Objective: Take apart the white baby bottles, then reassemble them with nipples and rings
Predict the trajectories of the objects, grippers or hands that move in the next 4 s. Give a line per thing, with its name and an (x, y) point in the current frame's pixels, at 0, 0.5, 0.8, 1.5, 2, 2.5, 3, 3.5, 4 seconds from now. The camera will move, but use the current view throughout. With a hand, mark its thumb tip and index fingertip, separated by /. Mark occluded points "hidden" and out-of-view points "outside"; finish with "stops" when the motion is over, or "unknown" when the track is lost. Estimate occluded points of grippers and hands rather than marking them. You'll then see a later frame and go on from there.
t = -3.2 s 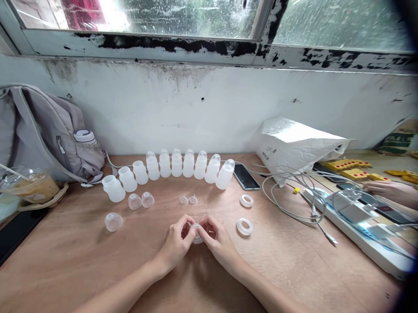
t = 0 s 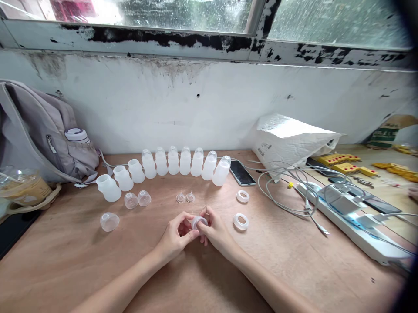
frosted white baby bottle: (137, 171) (137, 171) (137, 171) (137, 171) (137, 171) (138, 169) (163, 219) (165, 221) (167, 229)
white screw ring: (199, 224) (199, 223) (184, 221) (187, 225) (193, 212) (193, 212) (190, 211) (190, 212) (186, 223)
clear silicone nipple: (201, 223) (201, 222) (191, 219) (193, 225) (199, 212) (199, 212) (197, 211) (196, 212) (193, 222)
left hand: (201, 231)/(199, 224) (200, 229)/(199, 221) (188, 221)/(192, 215) (194, 221)/(192, 218) (134, 164)/(132, 161) (137, 161)/(137, 161) (154, 217)/(160, 215) (170, 228)/(163, 208) (166, 233)/(170, 216)
right hand: (198, 222)/(201, 220) (196, 221)/(199, 218) (200, 213)/(197, 212) (196, 221)/(202, 233) (203, 210)/(207, 220) (202, 211)/(206, 220) (201, 212)/(199, 216) (200, 213)/(198, 219) (198, 223)/(194, 226)

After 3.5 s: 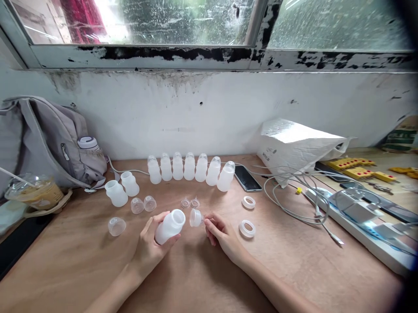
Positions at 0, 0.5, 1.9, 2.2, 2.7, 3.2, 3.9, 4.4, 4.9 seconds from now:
frosted white baby bottle: (169, 227) (171, 235) (175, 248) (175, 248) (178, 270) (180, 265) (181, 260) (183, 252) (184, 241)
white screw ring: (195, 218) (190, 230) (193, 242) (195, 241) (198, 241) (197, 238) (196, 238) (191, 229) (180, 219)
clear silicone nipple: (201, 218) (197, 228) (202, 241) (204, 237) (205, 236) (203, 231) (202, 232) (194, 222) (178, 210)
left hand: (175, 234)/(168, 214) (171, 239)/(174, 221) (177, 257)/(182, 231) (183, 260)/(185, 236) (181, 255)/(193, 266) (184, 259)/(194, 259) (192, 269)/(197, 249) (186, 251)/(188, 227) (183, 246)/(182, 221)
right hand: (204, 219)/(203, 225) (202, 229)/(199, 233) (198, 254)/(195, 229) (195, 255)/(194, 235) (203, 250)/(191, 232) (202, 246)/(190, 228) (198, 246)/(191, 230) (197, 240)/(191, 222) (186, 258)/(185, 238)

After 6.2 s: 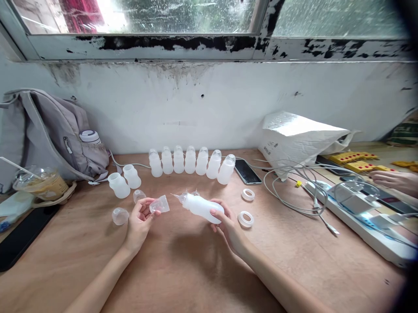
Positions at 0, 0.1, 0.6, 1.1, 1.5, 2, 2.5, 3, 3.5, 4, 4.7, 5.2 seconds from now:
frosted white baby bottle: (206, 210) (206, 212) (202, 217) (203, 220) (209, 226) (210, 233) (195, 222) (180, 210) (144, 172) stops
white screw ring: (187, 202) (186, 205) (182, 216) (181, 221) (185, 229) (187, 236) (175, 216) (161, 202) (140, 162) stops
clear silicone nipple: (180, 198) (179, 202) (175, 216) (174, 220) (177, 229) (178, 238) (168, 213) (154, 199) hidden hidden (138, 157) (138, 157)
clear dome bottle cap: (160, 205) (162, 207) (170, 217) (171, 220) (176, 228) (177, 237) (167, 213) (153, 199) (139, 156) stops
left hand: (159, 210)/(153, 202) (161, 212)/(155, 203) (168, 223)/(169, 210) (170, 227)/(171, 213) (178, 238)/(176, 224) (181, 249)/(178, 234) (169, 216)/(169, 204) (159, 200)/(161, 188) (145, 159)/(144, 153) (143, 158)/(142, 153) (180, 193)/(180, 187) (188, 196)/(189, 196)
right hand: (211, 209)/(210, 204) (210, 211)/(209, 206) (206, 219)/(205, 210) (206, 223)/(204, 212) (211, 226)/(211, 218) (214, 230)/(213, 222) (198, 224)/(199, 217) (201, 219)/(196, 208) (204, 216)/(199, 216) (202, 218)/(198, 218) (199, 227)/(199, 228) (215, 214)/(213, 217)

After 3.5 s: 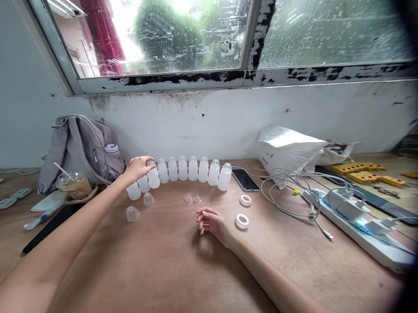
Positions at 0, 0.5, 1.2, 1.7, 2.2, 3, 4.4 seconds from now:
clear silicone nipple: (189, 199) (189, 199) (189, 199) (189, 200) (188, 223) stops
white screw ring: (246, 200) (246, 200) (246, 200) (246, 200) (245, 199) (210, 209) (188, 225)
left hand: (156, 166)/(155, 161) (153, 165)/(153, 161) (183, 196)/(183, 191) (190, 199)/(191, 199) (188, 226)/(190, 224) (186, 226)/(188, 223) (180, 219)/(183, 219)
right hand: (202, 213)/(199, 214) (201, 215)/(197, 215) (198, 222)/(198, 224) (213, 214)/(211, 217) (232, 201)/(231, 199) (215, 214)/(210, 212) (194, 232)/(191, 221)

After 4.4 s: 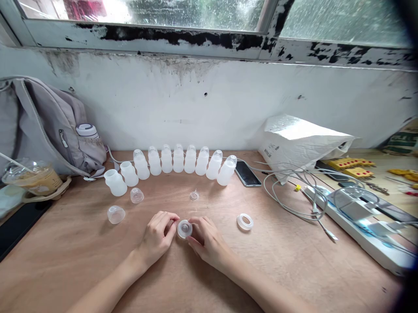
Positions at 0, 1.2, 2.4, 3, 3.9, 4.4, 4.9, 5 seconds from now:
clear silicone nipple: (185, 229) (189, 236) (189, 239) (195, 235) (192, 232) (187, 229) (188, 232) (188, 232)
white screw ring: (185, 229) (188, 237) (189, 242) (194, 236) (192, 234) (183, 231) stops
left hand: (176, 223)/(179, 223) (184, 222)/(185, 219) (189, 233)/(188, 238) (189, 249)/(195, 231) (191, 234)/(193, 229) (185, 229)/(186, 225) (182, 221)/(189, 229) (186, 224)/(188, 232)
right hand: (191, 238)/(188, 225) (191, 234)/(190, 232) (189, 232)/(193, 236) (197, 233)/(201, 231) (196, 231)/(197, 231) (193, 226)/(190, 228) (191, 229)/(195, 240) (191, 230)/(195, 240)

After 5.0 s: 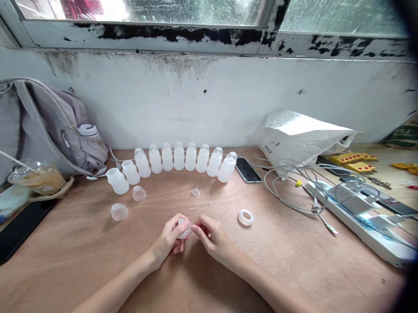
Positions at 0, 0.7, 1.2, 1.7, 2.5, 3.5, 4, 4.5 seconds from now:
frosted white baby bottle: (131, 172) (131, 172) (134, 173) (168, 206) (176, 213) (176, 216) stops
clear silicone nipple: (189, 228) (199, 212) (195, 219) (196, 218) (201, 212) (200, 214) stops
white screw ring: (184, 229) (193, 211) (189, 218) (190, 217) (195, 211) (193, 214) stops
left hand: (187, 220)/(189, 227) (161, 186)/(161, 177) (134, 163)/(126, 162) (169, 199)/(161, 194) (181, 220)/(177, 203) (169, 219)/(178, 206) stops
right hand: (192, 226)/(196, 235) (202, 215)/(203, 221) (198, 221)/(199, 224) (201, 217)/(201, 221) (205, 212)/(204, 214) (203, 214)/(203, 216) (204, 214)/(203, 215) (204, 213)/(204, 222)

